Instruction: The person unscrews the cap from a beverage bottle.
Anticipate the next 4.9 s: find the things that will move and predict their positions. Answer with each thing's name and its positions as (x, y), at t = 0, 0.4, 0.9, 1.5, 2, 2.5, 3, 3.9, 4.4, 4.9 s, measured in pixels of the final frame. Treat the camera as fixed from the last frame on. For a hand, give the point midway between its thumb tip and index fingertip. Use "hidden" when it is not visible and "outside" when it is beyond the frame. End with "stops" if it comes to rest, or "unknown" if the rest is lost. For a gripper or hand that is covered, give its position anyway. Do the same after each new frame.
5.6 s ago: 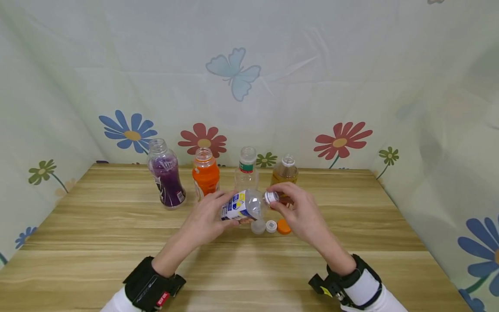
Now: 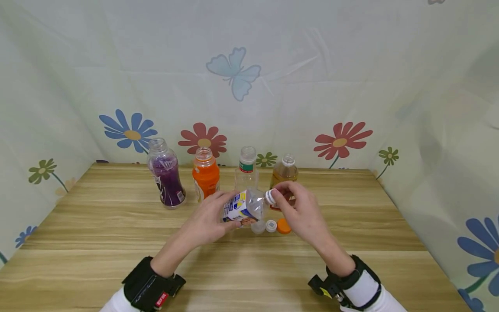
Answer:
white printed bottle cap: (271, 197) (272, 197) (272, 196) (271, 196) (272, 198) (273, 198) (273, 197) (285, 195) (290, 206) (299, 214)
right hand: (275, 192) (275, 193) (274, 194) (274, 191) (273, 195) (274, 196) (274, 197) (284, 195) (291, 207) (302, 215)

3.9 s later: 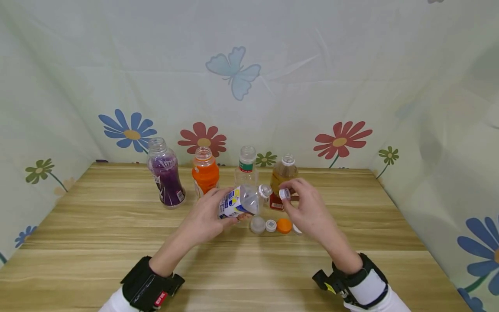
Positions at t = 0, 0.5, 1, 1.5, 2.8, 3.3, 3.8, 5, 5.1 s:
clear bottle with blue and white label: (239, 201) (239, 200) (239, 200) (240, 200) (240, 201) (241, 199) (244, 198) (253, 201) (254, 201)
white printed bottle cap: (285, 194) (290, 205) (299, 213) hidden hidden hidden hidden hidden hidden
left hand: (240, 203) (240, 202) (241, 202) (241, 202) (241, 202) (241, 202) (244, 201) (252, 204) (252, 204)
right hand: (284, 194) (291, 206) (302, 214) (312, 218) (307, 223) (295, 213) (272, 205) (263, 195) (265, 194)

